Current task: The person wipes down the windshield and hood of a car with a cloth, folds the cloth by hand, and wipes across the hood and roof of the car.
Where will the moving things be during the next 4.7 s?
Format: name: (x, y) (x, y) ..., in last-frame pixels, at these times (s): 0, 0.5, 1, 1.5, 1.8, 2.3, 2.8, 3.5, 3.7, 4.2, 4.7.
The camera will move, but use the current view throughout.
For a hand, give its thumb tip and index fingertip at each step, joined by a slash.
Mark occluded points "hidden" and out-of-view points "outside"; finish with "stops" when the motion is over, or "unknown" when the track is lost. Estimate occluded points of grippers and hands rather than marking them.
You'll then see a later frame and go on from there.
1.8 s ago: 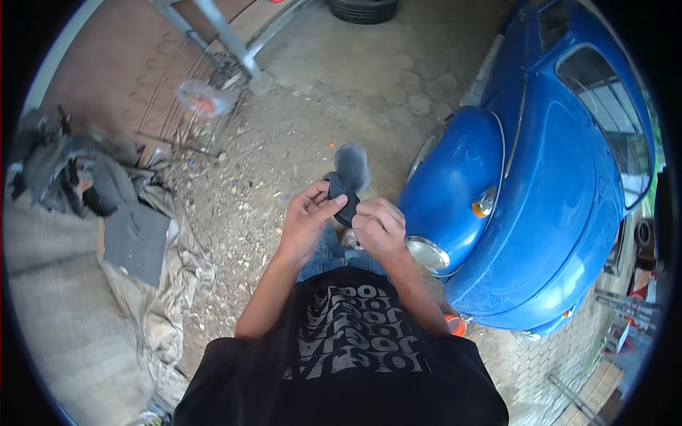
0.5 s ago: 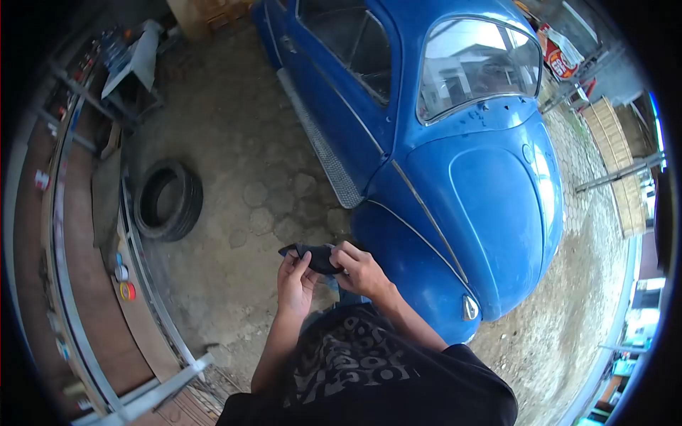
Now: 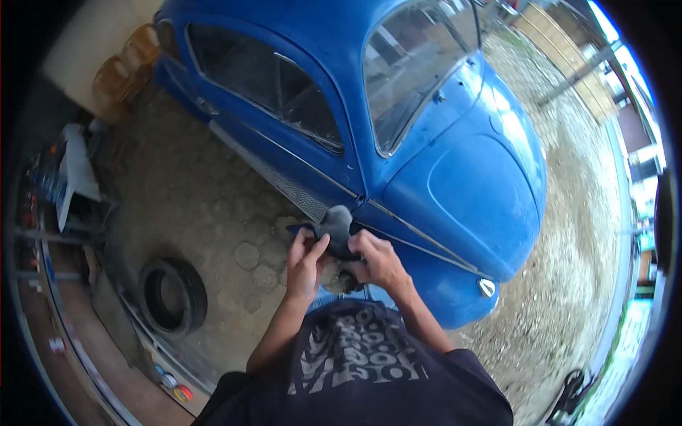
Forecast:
blue and gray microfiber cloth: (335, 234) (335, 170) (384, 142) (429, 118) (430, 107) (424, 96) (428, 105) (392, 70) (414, 46) (412, 31) outside
left hand: (326, 238)/(322, 234) (330, 157)/(328, 157) (375, 130)/(373, 129) (416, 105)/(415, 104) (418, 91)/(415, 90) (411, 81)/(408, 86) (377, 71)/(378, 72) (353, 40)/(351, 37) (353, 41)/(350, 37) (353, 40)/(347, 38) (348, 40)/(342, 37)
right hand: (357, 260)/(354, 248) (349, 199)/(351, 184) (396, 163)/(408, 165) (463, 152)/(467, 152) (475, 146)/(468, 142) (449, 122)/(439, 121) (414, 98)/(418, 97) (366, 83)/(361, 76) (388, 40)/(387, 32) (392, 20)/(393, 15) outside

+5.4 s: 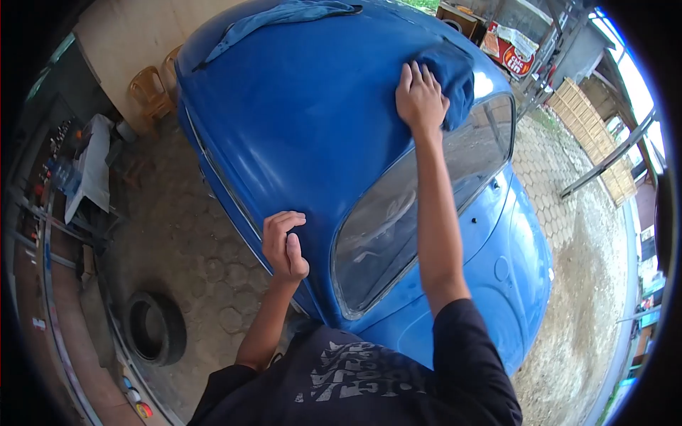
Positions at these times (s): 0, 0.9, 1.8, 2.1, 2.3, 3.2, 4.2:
blue and gray microfiber cloth: (442, 85) (412, 133) (397, 251) (427, 198) (466, 151) (494, 159) (380, 279)
left hand: (293, 234)/(301, 220) (294, 233)/(302, 223) (344, 210)/(343, 178) (370, 187)/(371, 150) (375, 185)/(375, 147) (397, 155)/(395, 117) (399, 164)/(412, 130)
right hand: (407, 69)/(417, 64) (423, 101)/(432, 82) (363, 246)/(380, 219) (406, 184)/(427, 159) (455, 128)/(475, 117) (500, 141)/(507, 143) (347, 275)/(371, 251)

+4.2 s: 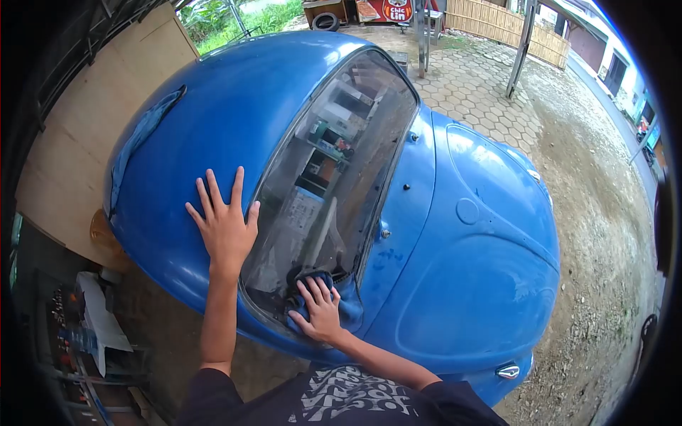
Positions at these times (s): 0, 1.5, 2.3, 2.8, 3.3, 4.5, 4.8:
blue and gray microfiber cloth: (324, 302) (363, 256) (330, 291) (335, 216) (330, 203) (325, 341) (330, 337)
left hand: (253, 203)/(240, 169) (255, 209)/(242, 171) (246, 204)/(239, 174) (234, 198)/(239, 174) (226, 195)/(230, 172) (246, 197)/(252, 184) (245, 200)/(250, 192)
right hand: (290, 315)/(299, 283) (334, 250)/(362, 230) (296, 311)/(298, 281) (306, 210)/(308, 187) (303, 184)/(304, 165) (299, 351)/(292, 323) (306, 362)/(292, 339)

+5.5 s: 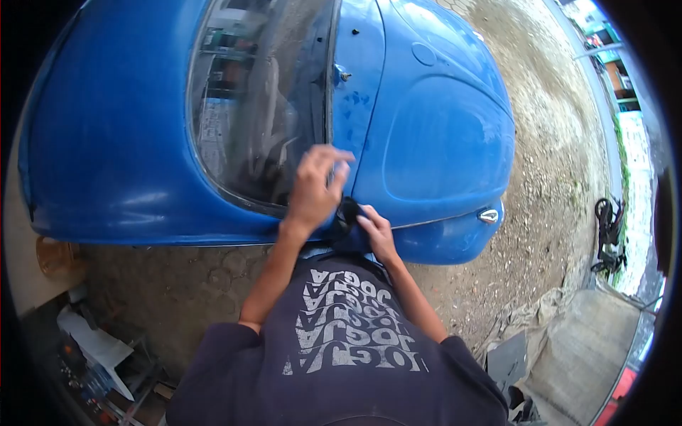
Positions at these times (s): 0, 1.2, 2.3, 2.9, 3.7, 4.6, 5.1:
blue and gray microfiber cloth: (350, 224) (375, 183) (392, 70) (386, 112) (365, 152) (387, 179) (390, 94)
left hand: (345, 166)/(348, 158) (361, 167)/(361, 149) (401, 51)/(376, 35) (396, 96)/(375, 71) (367, 121)/(340, 104) (391, 184)/(378, 152) (396, 64)/(372, 46)
right hand: (358, 219)/(352, 206) (359, 173)/(360, 153) (378, 58)/(374, 41) (374, 97)/(375, 75) (339, 140)/(339, 112) (371, 183)/(373, 158) (372, 81)/(369, 58)

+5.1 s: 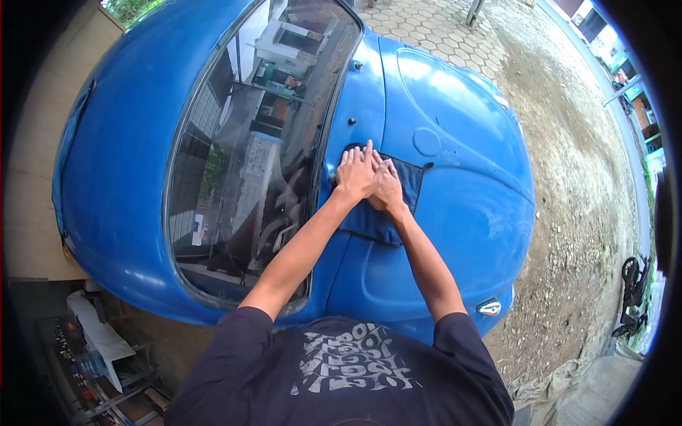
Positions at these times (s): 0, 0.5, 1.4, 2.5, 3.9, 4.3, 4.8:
blue and gray microfiber cloth: (378, 197) (361, 153) (380, 129) (372, 101) (394, 242) (426, 253) (388, 287)
left hand: (385, 164)/(365, 140) (335, 165)/(330, 150) (336, 179)/(334, 166) (338, 180)/(333, 166) (339, 179)/(338, 170) (344, 188)/(344, 173) (356, 213)/(362, 192)
right hand: (362, 181)/(360, 155) (335, 133)/(332, 116) (357, 105)/(364, 92) (351, 80)/(353, 70) (369, 242)/(373, 221) (414, 237)/(424, 219) (368, 274)/(375, 254)

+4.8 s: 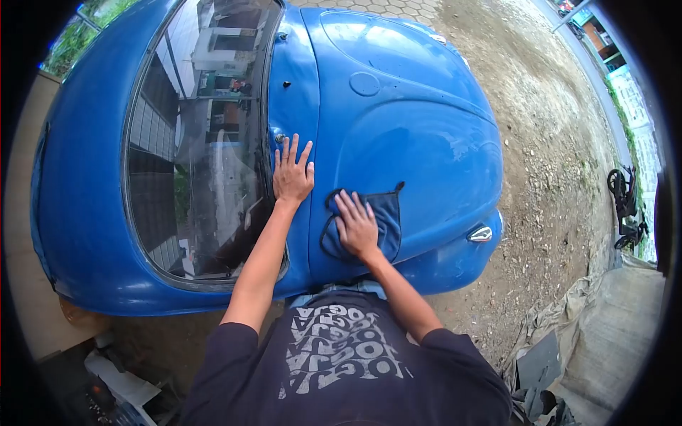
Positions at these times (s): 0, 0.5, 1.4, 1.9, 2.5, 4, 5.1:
blue and gray microfiber cloth: (362, 226) (365, 158) (366, 220) (335, 258) (327, 276) (257, 301) (295, 283)
left hand: (310, 162)/(310, 140) (305, 156)/(308, 138) (301, 157)/(305, 138) (300, 158)/(302, 147) (178, 308)/(171, 293) (154, 304)/(151, 292) (153, 304)/(151, 291)
right hand: (339, 219)/(339, 197) (338, 151)/(337, 131) (346, 233)/(334, 217) (306, 271)/(293, 256) (307, 299)/(295, 287) (255, 315)/(250, 307) (293, 281)/(298, 261)

